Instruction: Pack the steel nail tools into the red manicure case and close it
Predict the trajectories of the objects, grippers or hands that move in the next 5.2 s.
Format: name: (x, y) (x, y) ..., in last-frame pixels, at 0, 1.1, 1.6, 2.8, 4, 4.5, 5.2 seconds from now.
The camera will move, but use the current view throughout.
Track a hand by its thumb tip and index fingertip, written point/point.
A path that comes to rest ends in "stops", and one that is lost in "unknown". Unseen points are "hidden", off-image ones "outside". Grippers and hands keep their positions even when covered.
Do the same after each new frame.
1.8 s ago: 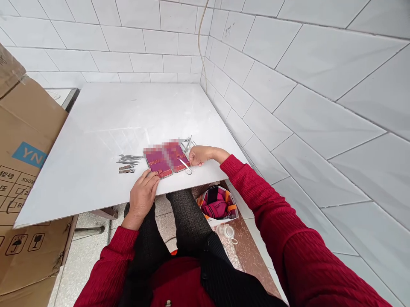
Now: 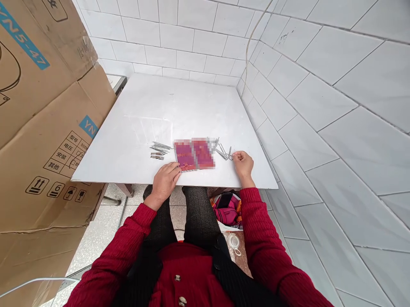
right hand: (235, 156)/(233, 156) (169, 151)/(168, 155) (163, 151)/(161, 155) (166, 148)/(164, 151) (166, 146)/(165, 150) (162, 145)/(162, 147) (163, 148)/(164, 151)

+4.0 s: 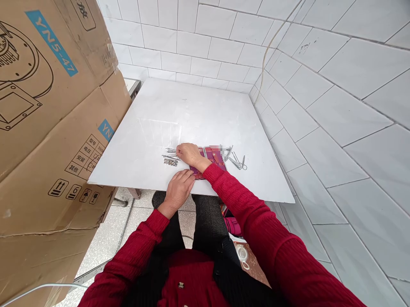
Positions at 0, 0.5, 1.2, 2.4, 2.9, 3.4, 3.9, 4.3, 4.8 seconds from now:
thin steel nail tool: hidden (171, 148) (172, 150) (178, 142) (188, 148) (189, 151) (189, 155) (190, 157) (190, 159)
right hand: (180, 152)/(178, 155) (177, 150)/(175, 153) (176, 153)/(177, 157) (181, 147)/(179, 149) (189, 150)/(186, 143) (191, 151)/(187, 146) (195, 149)/(188, 148) (195, 152)/(188, 150) (193, 157)/(188, 156)

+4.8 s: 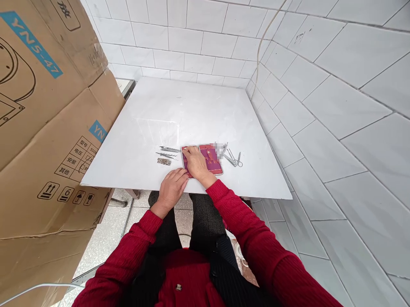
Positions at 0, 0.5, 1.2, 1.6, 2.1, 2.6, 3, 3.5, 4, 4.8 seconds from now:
slim steel nail pusher: (168, 151) (168, 151) hidden hidden hidden (165, 151) (183, 147) (187, 148) (186, 151) (186, 156)
right hand: (187, 156)/(182, 155) (182, 149)/(180, 154) (170, 156)/(169, 159) (173, 151)/(173, 155) (170, 153)/(169, 155) (172, 152)/(169, 153) (184, 149)/(181, 143) (189, 149)/(184, 138) (188, 149)/(182, 143) (190, 151)/(182, 149)

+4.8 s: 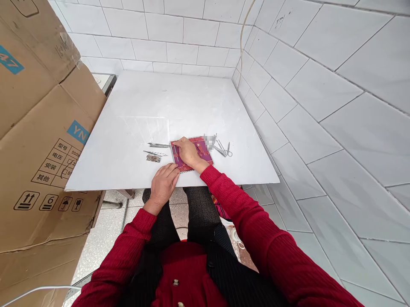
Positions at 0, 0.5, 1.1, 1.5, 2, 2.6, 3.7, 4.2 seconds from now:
thin steel nail pick: (154, 153) (154, 153) (154, 153) (154, 153) (150, 154) (176, 144) (177, 148) hidden
right hand: (179, 146)/(171, 145) (181, 146)/(172, 144) (184, 148)/(175, 147) (159, 151)/(158, 156) (154, 155)/(150, 154) (174, 144)/(173, 136) (181, 141)/(173, 140) unknown

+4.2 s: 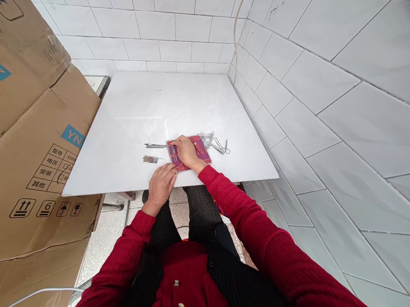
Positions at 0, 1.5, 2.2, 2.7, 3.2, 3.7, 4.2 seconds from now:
left hand: (176, 174)/(178, 171) (183, 167)/(177, 152) (182, 167)/(178, 160) (181, 168)/(177, 160) (181, 167)/(177, 160) (182, 166)/(176, 150) (182, 166)/(177, 152)

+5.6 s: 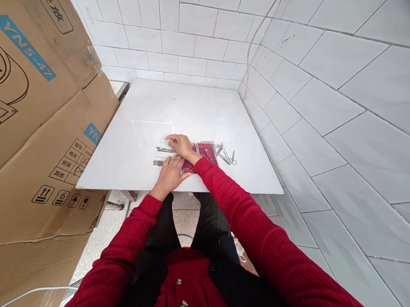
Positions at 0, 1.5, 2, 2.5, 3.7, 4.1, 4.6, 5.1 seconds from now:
right hand: (171, 142)/(165, 140) (166, 148)/(164, 150) (165, 148)/(164, 150) (164, 149)/(164, 152) (165, 149)/(166, 152) (167, 150)/(166, 153) stops

